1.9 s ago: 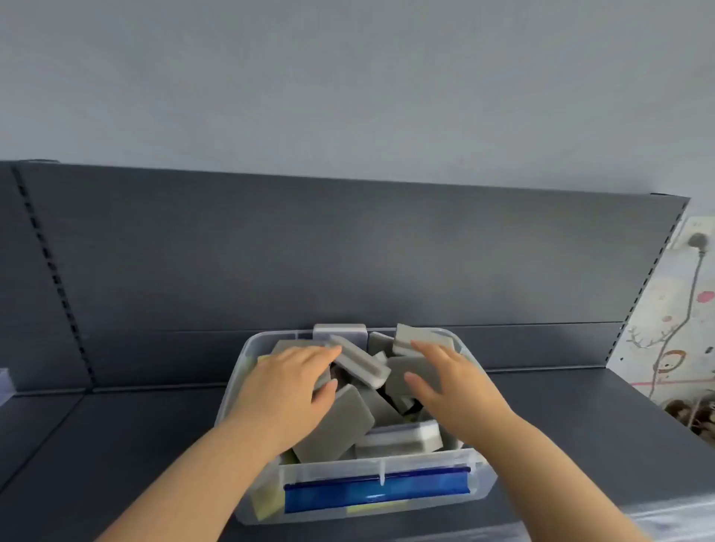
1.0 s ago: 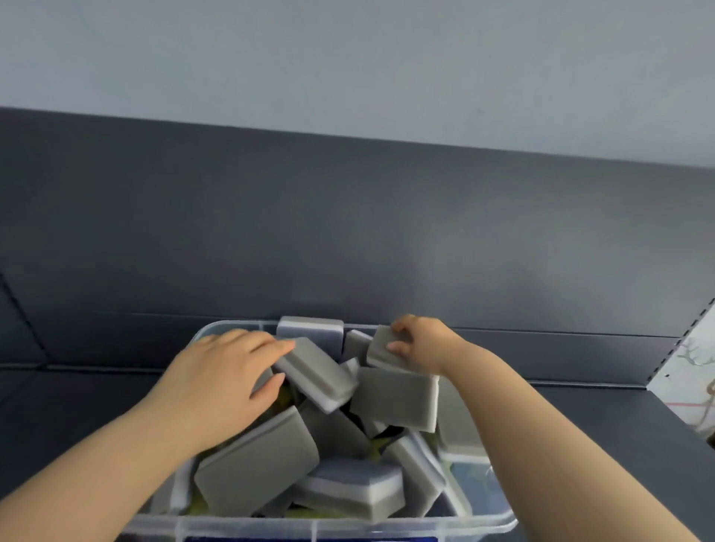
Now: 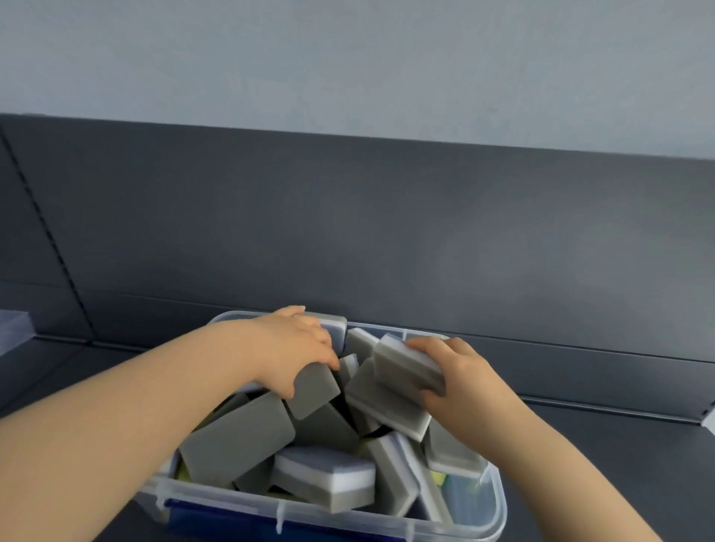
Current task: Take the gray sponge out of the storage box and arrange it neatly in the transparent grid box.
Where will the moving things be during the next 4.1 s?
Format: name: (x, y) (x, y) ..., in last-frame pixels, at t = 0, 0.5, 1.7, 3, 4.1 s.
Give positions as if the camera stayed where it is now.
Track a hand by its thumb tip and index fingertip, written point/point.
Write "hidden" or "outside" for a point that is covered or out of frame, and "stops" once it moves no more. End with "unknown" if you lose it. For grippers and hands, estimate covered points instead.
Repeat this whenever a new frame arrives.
gray sponge: (407, 367) (400, 326) outside outside outside
gray sponge: (312, 387) (312, 318) outside outside outside
left hand: (295, 388)/(343, 364) (324, 328)/(315, 272) outside outside outside
right hand: (424, 384)/(400, 333) (407, 336)/(433, 305) outside outside outside

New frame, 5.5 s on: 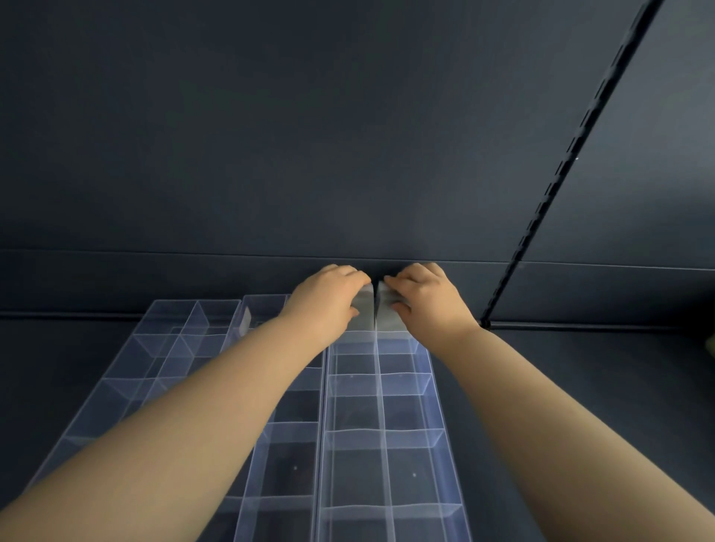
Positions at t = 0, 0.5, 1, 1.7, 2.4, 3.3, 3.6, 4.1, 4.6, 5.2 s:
left hand: (355, 304)/(366, 276) (360, 302)/(371, 271) (319, 234)/(326, 199) (337, 448)/(332, 393) outside outside outside outside outside outside
right hand: (396, 297)/(387, 273) (397, 300)/(388, 269) (430, 239)/(429, 204) (409, 417)/(404, 362) outside unknown

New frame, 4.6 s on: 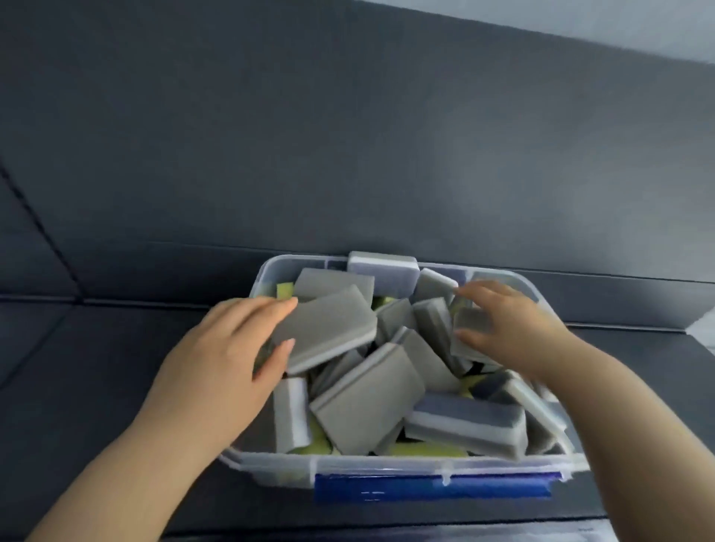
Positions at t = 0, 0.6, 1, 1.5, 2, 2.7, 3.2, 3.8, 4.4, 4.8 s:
gray sponge: (474, 331) (519, 308) (499, 317) (489, 294) (339, 299) (425, 278) (485, 294) outside hidden hidden
gray sponge: (366, 399) (366, 399) (366, 399) (366, 399) (372, 401) (507, 302) (535, 310) (92, 501) hidden outside
left hand: (294, 335)/(290, 303) (347, 326)/(342, 268) (435, 343)/(438, 308) (494, 315)/(484, 207) (334, 306)/(318, 212) (412, 270)/(403, 211) (473, 306)/(484, 252) outside unknown
right hand: (452, 328)/(451, 282) (501, 297)/(505, 256) (510, 305)/(518, 279) (471, 298)/(487, 248) (389, 390)/(383, 344) (522, 251)/(503, 269) (525, 310)/(539, 272) (159, 480)/(152, 376) unknown

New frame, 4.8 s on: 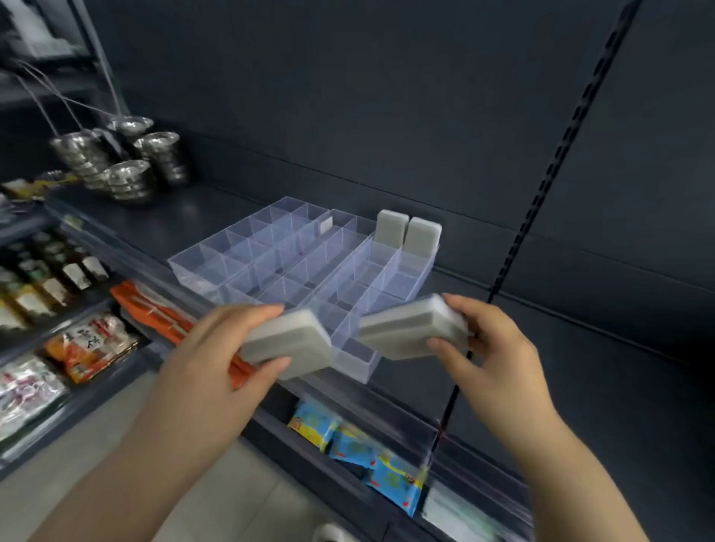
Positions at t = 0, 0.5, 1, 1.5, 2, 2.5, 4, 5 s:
gray sponge: (288, 343) (280, 216) (301, 202) (325, 210) (334, 210) (369, 219) (378, 241) (378, 241)
gray sponge: (411, 327) (362, 212) (366, 218) (401, 226) (404, 251) stops
left hand: (286, 368)/(287, 311) (280, 238)/(279, 194) (294, 214)/(303, 184) (318, 221)/(325, 190) (328, 222)/(332, 190) (367, 220)/(381, 199) (358, 252)/(372, 238) (258, 433)/(305, 396)
right hand: (430, 345)/(439, 304) (381, 239)/(387, 204) (388, 246)/(393, 210) (422, 233)/(428, 208) (411, 252)/(416, 234) (414, 251)/(418, 233) (398, 266)/(409, 249) (308, 504)/(352, 468)

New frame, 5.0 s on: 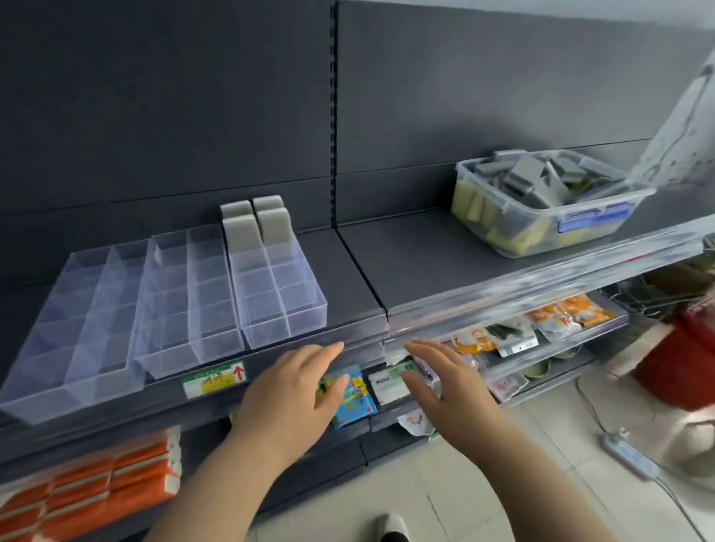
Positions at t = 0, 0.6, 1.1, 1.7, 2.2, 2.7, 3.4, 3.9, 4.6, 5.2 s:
gray sponge: hidden hidden (614, 171) (614, 171) (597, 180) (598, 187) (608, 119) (618, 170) stops
gray sponge: hidden (557, 177) (557, 177) (557, 177) (557, 177) (557, 177) (553, 174) (562, 161) (553, 166) (577, 136)
gray sponge: hidden (566, 169) (566, 169) (566, 169) (566, 169) (566, 169) (566, 169) (567, 170) (568, 171) (633, 120)
left hand: (344, 372)/(344, 330) (660, 343)/(652, 319) (671, 297)/(669, 280) (638, 179)/(638, 168) (586, 172)/(582, 159) (592, 180)/(589, 166) (584, 151)/(580, 139) (592, 127)/(587, 115) (581, 143)/(582, 127) (612, 125)/(627, 96)
right hand: (400, 372)/(398, 339) (714, 368)/(709, 341) (697, 323)/(688, 305) (688, 178)/(682, 167) (599, 169)/(586, 155) (598, 178)/(580, 170) (630, 117)/(620, 114) (600, 157)/(594, 151) (578, 172)/(563, 158) (629, 131)/(639, 111)

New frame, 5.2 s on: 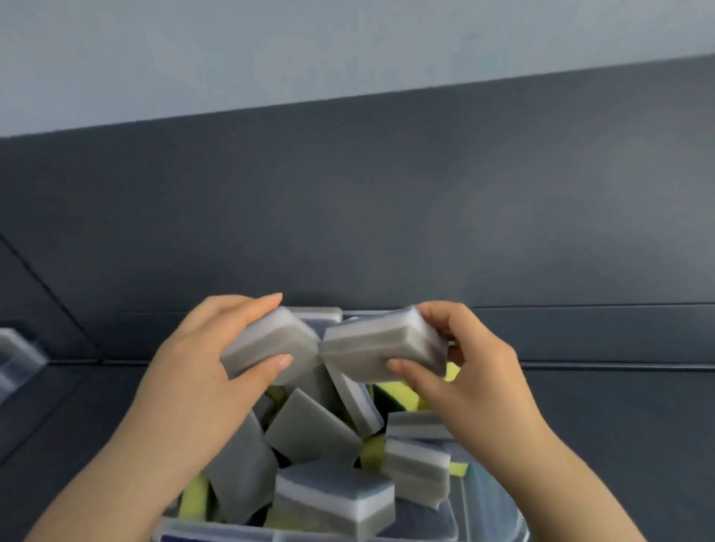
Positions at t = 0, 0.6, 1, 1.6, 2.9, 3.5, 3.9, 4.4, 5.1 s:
gray sponge: (271, 346) outside outside outside outside outside outside outside outside
gray sponge: (383, 345) (78, 512) outside outside outside outside outside outside outside
left hand: (290, 355)/(291, 301) outside outside outside outside outside outside outside outside
right hand: (386, 367)/(403, 323) outside/(101, 484) outside outside outside outside outside outside outside

